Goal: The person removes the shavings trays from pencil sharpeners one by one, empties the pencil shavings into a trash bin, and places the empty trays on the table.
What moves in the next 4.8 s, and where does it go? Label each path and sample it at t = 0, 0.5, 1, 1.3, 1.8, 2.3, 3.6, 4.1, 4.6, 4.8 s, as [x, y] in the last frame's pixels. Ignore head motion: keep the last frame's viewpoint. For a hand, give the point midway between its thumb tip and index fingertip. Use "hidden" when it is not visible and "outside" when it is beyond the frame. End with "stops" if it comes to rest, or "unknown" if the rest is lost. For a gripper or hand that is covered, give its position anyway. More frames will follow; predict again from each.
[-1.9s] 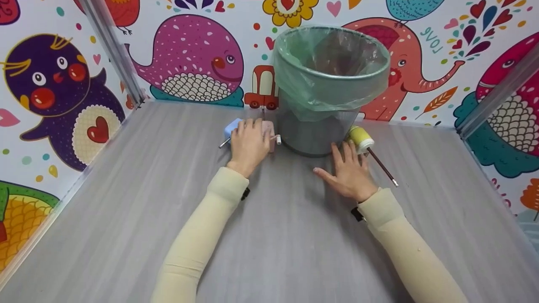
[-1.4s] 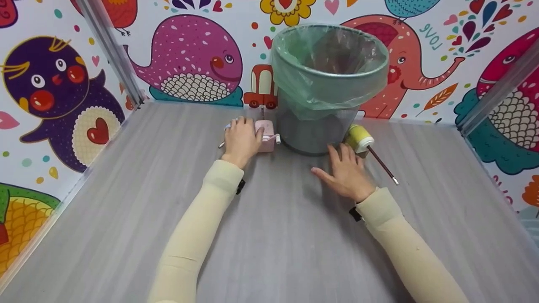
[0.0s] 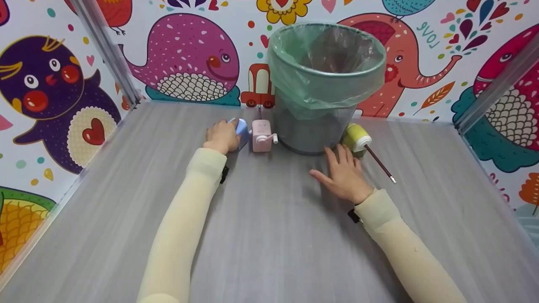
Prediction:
blue pencil sharpener with short pencil: [237, 133] [237, 134] [235, 135] [237, 135] [238, 138] [238, 139] [270, 162] [288, 163] [299, 160] [301, 159]
left hand: [239, 131] [237, 130] [235, 132] [230, 137] [239, 136] [238, 138] [269, 164] [287, 163] [298, 159] [301, 157]

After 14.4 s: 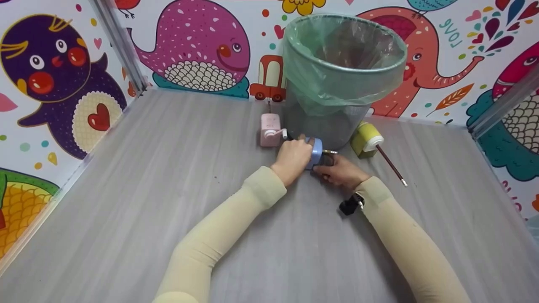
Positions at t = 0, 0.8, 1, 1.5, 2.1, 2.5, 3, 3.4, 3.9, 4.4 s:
clear plastic shavings tray: [326, 161] [326, 160] [327, 161] [328, 162] [333, 164] [337, 163] [342, 164] [347, 162] [352, 159] [352, 157]
right hand: [313, 168] [315, 170] [316, 171] [320, 167] [330, 167] [337, 167] [342, 168] [348, 165] [353, 161] [352, 162]

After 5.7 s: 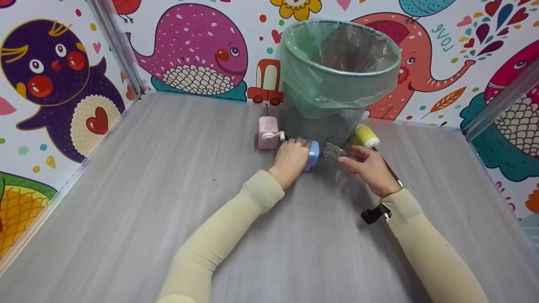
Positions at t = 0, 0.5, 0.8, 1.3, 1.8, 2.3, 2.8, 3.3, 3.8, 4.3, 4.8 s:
clear plastic shavings tray: [339, 154] [337, 154] [337, 154] [340, 149] [339, 143] [357, 104] [380, 59] [379, 53] [378, 51] [370, 51] [370, 51]
right hand: [342, 157] [339, 158] [340, 155] [343, 152] [343, 145] [360, 106] [383, 59] [376, 52] [375, 46] [369, 47] [369, 44]

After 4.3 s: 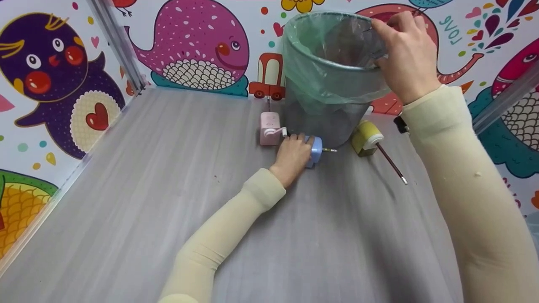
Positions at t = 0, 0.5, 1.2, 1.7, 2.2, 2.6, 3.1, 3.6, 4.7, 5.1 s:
right hand: [375, 40] [375, 36] [364, 54] [371, 41] [378, 37] [375, 38] [383, 44] [380, 40] [388, 43] [388, 40]

